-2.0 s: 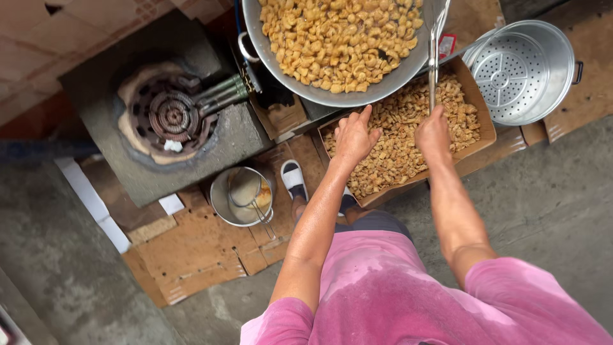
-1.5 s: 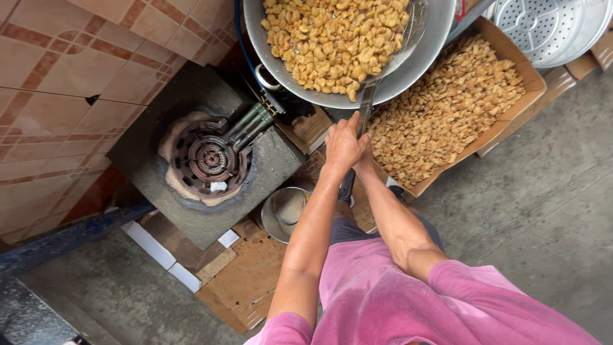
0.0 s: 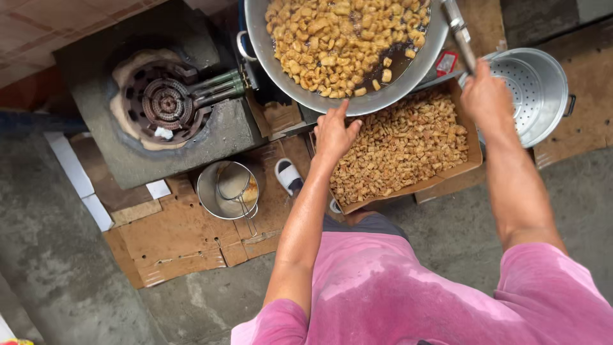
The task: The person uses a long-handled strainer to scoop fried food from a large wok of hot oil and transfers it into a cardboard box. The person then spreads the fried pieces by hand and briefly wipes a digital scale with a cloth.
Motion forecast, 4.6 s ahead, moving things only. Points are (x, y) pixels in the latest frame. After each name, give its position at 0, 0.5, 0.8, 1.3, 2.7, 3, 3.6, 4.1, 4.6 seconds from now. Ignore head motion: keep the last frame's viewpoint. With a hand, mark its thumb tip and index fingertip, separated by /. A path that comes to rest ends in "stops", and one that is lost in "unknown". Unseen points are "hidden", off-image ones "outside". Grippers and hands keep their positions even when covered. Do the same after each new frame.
long-handled wire strainer: (458, 27) (405, 38) (418, 53) (385, 64) (387, 93) (432, 70) (404, 17) (417, 50) (397, 50)
left hand: (360, 124)/(344, 100) (364, 125)/(347, 102) (366, 128)/(349, 105) (358, 137)/(337, 118) (359, 125)/(351, 99) (367, 111)/(361, 84) (376, 125)/(360, 106) (380, 132)/(361, 115) (389, 137)/(370, 120)
right hand: (470, 81)/(480, 67) (433, 84)/(437, 75) (458, 107)/(460, 86) (414, 103)/(415, 96) (383, 159)/(392, 147) (449, 139)/(458, 122) (448, 58)/(447, 46) (468, 109)/(463, 95) (427, 102)/(430, 94)

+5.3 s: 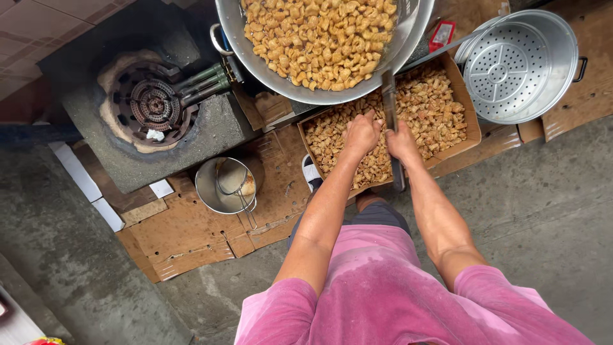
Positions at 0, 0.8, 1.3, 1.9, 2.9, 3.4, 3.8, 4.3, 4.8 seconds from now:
long-handled wire strainer: (388, 79) (377, 76) (368, 55) (368, 79) (351, 107) stops
scoop of golden fried pieces: hidden hidden (349, 8) (351, 31) (341, 75) (345, 80) (339, 82) (342, 85) (339, 80)
left hand: (381, 122)/(372, 111) (393, 110)/(392, 115) (384, 96)/(383, 98) (384, 123)/(387, 127) (363, 147)/(355, 143) (361, 146)/(353, 138) (362, 150)/(349, 141) (363, 149)/(354, 140) (362, 142)/(360, 142)
right hand: (387, 130)/(389, 127) (403, 145)/(406, 144) (399, 132)/(400, 127) (402, 160)/(403, 158) (367, 184)/(370, 183) stops

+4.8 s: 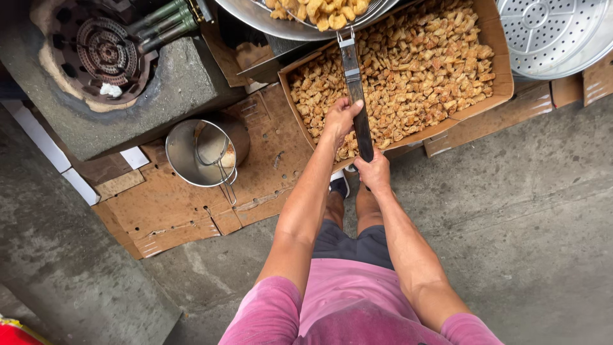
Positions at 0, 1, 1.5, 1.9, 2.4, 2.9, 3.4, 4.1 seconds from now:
left hand: (360, 103)/(359, 104) (357, 104)/(338, 103) (356, 104)/(329, 100) (354, 105)/(322, 99) (353, 105)/(322, 97) (351, 107)/(324, 98) (351, 110)/(326, 101) (349, 107)/(330, 103)
right hand: (357, 158)/(360, 158) (356, 158)/(359, 160) (353, 156)/(357, 158) (352, 156)/(358, 157) (351, 157)/(355, 161) (350, 161)/(355, 163) (349, 164)/(354, 166) (345, 164)/(349, 164)

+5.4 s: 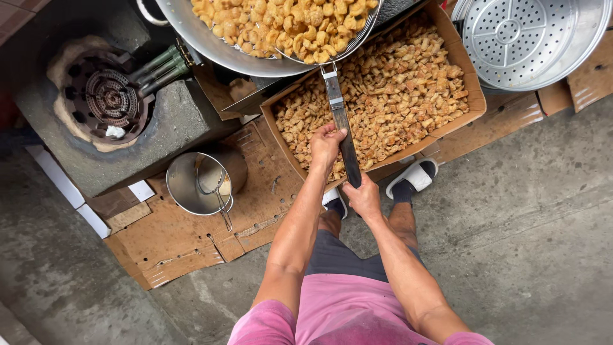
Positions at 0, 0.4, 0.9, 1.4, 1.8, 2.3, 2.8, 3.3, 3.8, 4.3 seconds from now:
long-handled wire strainer: (331, 82) (405, 73) (526, 99) (530, 109) (523, 111) (531, 117) (533, 71) outside outside outside
scoop of golden fried pieces: (321, 27) (381, 13) (499, 58) (499, 74) (490, 77) outside stops
left hand: (344, 130)/(339, 125) (403, 124)/(395, 121) (507, 144)/(496, 143) (517, 156)/(503, 149) (503, 151)/(500, 150) (510, 159)/(503, 155) (509, 138)/(490, 121) (462, 44)/(446, 41) outside (431, 36)/(433, 39)
right hand: (345, 182)/(351, 185) (394, 179)/(401, 184) (484, 186)/(484, 196) (496, 183)/(502, 192) (500, 186)/(508, 186) (497, 185)/(512, 179) (483, 184)/(487, 177) (441, 87)/(453, 68) (413, 9)/outside (441, 73)/(442, 39)

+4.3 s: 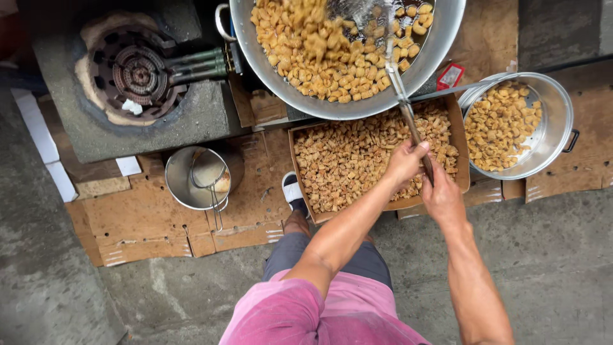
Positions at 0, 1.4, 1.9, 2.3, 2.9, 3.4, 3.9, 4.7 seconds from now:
long-handled wire strainer: (395, 77) (326, 76) (331, 55) (349, 76) (353, 123) stops
scoop of golden fried pieces: hidden (320, 24) (325, 1) (350, 18) (354, 64) (354, 85) (342, 92) (341, 96)
left hand: (424, 146)/(426, 147) (337, 127)/(329, 129) (338, 111)/(334, 113) (353, 138)/(351, 138) (358, 175)/(355, 175) (359, 177)/(353, 168) (356, 153)/(349, 150) (354, 153)/(347, 160)
right hand: (425, 176)/(431, 154) (328, 147)/(327, 145) (328, 131)/(332, 124) (345, 156)/(350, 149) (351, 200)/(357, 191) (350, 200)/(353, 196) (347, 193)/(351, 201) (348, 195)/(350, 200)

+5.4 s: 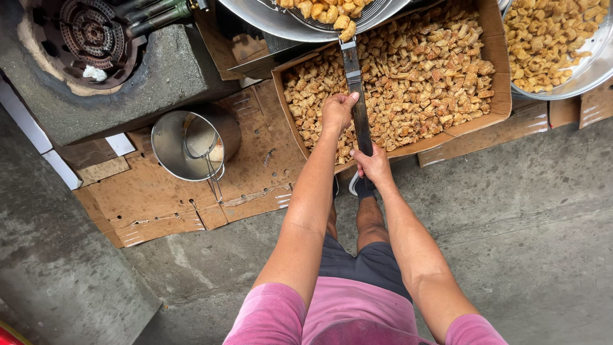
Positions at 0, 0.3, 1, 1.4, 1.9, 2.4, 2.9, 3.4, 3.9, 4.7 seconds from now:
scoop of golden fried pieces: (329, 11) (324, 10) outside outside outside outside outside stops
left hand: (358, 94)/(352, 107) (355, 91)/(351, 106) (355, 98)/(352, 103) (354, 98)/(351, 107) (351, 98)/(346, 103) stops

